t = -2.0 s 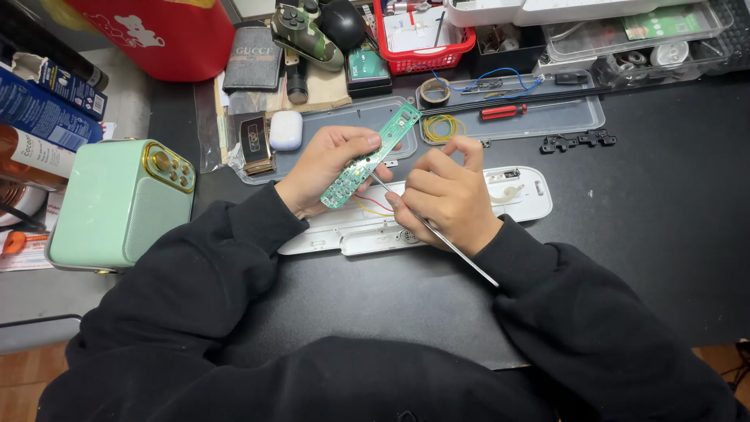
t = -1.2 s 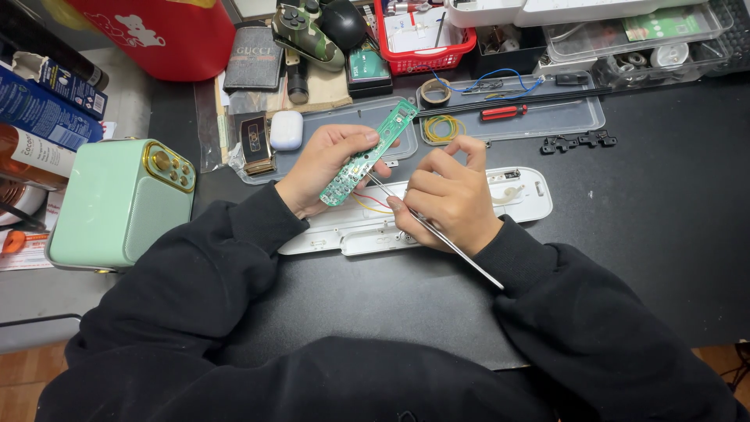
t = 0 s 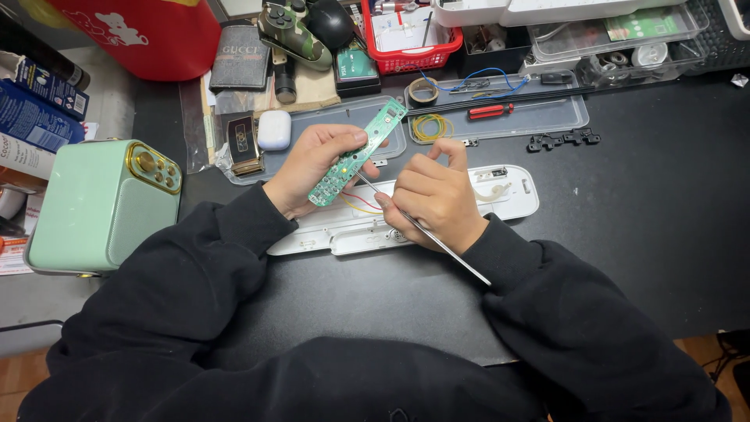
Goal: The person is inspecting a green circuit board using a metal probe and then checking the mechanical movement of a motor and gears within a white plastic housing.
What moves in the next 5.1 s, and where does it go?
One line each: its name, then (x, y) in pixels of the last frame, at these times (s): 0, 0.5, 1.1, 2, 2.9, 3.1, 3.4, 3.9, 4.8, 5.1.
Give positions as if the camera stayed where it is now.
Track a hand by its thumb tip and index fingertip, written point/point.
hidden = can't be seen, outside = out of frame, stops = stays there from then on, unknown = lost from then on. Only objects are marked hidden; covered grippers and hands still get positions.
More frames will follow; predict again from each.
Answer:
long metal tweezers: (424, 230) (426, 231) (426, 230) (421, 227) (420, 228) (420, 227) (416, 227) (423, 224) (440, 206) (441, 205)
left hand: (366, 137)/(378, 149) (367, 137)/(379, 150) (367, 135)/(386, 151) (368, 137)/(385, 152) (368, 138)/(386, 154) (368, 138)/(386, 153) (368, 139)/(386, 151) (366, 136)/(387, 147) (372, 154)/(388, 128) (373, 153)/(389, 128)
right hand: (380, 189)/(402, 208) (380, 192)/(401, 211) (377, 195)/(401, 209) (376, 191)/(401, 208) (377, 193)/(399, 209) (375, 194)/(399, 208) (375, 194)/(399, 210) (375, 188)/(401, 206) (383, 171)/(403, 194) (382, 173)/(397, 182)

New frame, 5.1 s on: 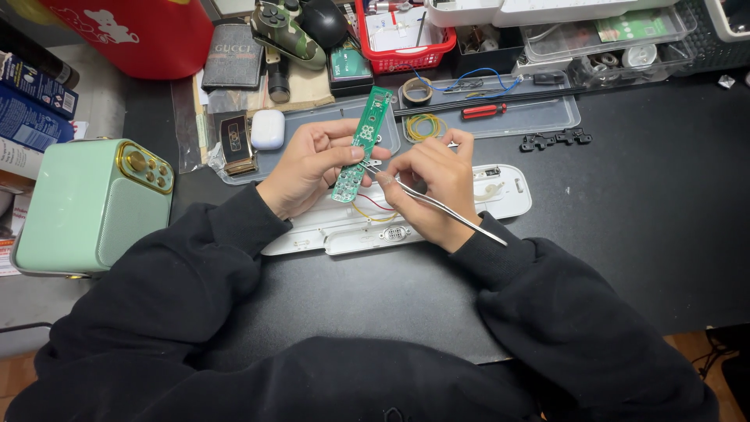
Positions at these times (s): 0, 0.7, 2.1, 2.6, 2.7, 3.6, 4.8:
left hand: (367, 153)/(382, 127) (365, 147)/(379, 125) (344, 156)/(383, 132) (345, 150)/(386, 135) stops
right hand: (375, 172)/(391, 181) (371, 182)/(378, 187) (383, 174)/(383, 177) (382, 176)/(386, 185) (382, 178)/(386, 183) (379, 183)/(387, 189) (376, 183)/(389, 200)

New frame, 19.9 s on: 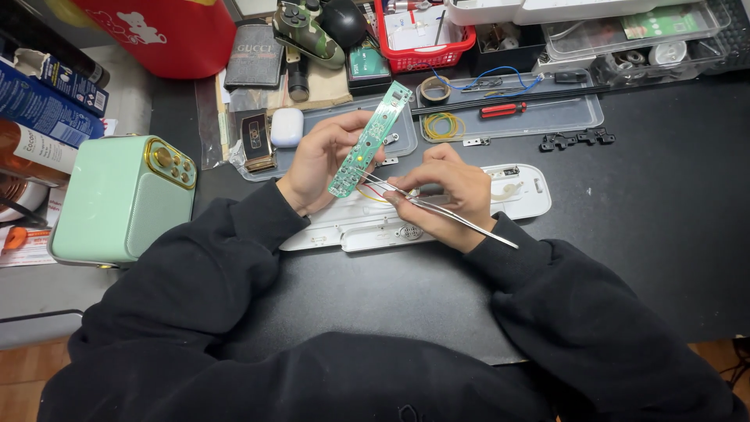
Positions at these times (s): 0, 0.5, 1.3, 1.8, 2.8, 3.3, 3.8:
long metal tweezers: (441, 210) (438, 210) (433, 214) (435, 214) (437, 214) (436, 218) (430, 222)
right hand: (394, 190)/(400, 188) (396, 189)/(415, 200) (389, 194)/(411, 205) (391, 193)/(410, 210) (395, 191)/(413, 206) (389, 197)/(408, 207) (390, 200)/(399, 206)

